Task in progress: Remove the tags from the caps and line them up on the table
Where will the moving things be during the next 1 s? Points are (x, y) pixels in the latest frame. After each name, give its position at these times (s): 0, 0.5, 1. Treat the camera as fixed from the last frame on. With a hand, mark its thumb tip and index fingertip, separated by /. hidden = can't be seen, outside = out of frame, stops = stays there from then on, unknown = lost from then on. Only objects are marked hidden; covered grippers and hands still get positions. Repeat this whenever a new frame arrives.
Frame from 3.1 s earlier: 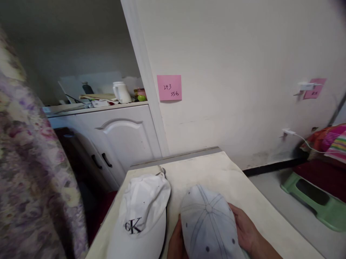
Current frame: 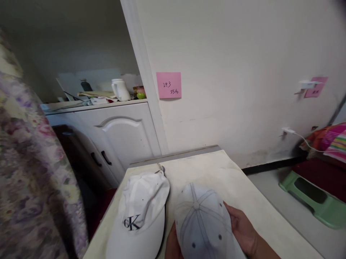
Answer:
left hand: (196, 234)/(188, 212) (192, 233)/(188, 216) (192, 225)/(193, 214)

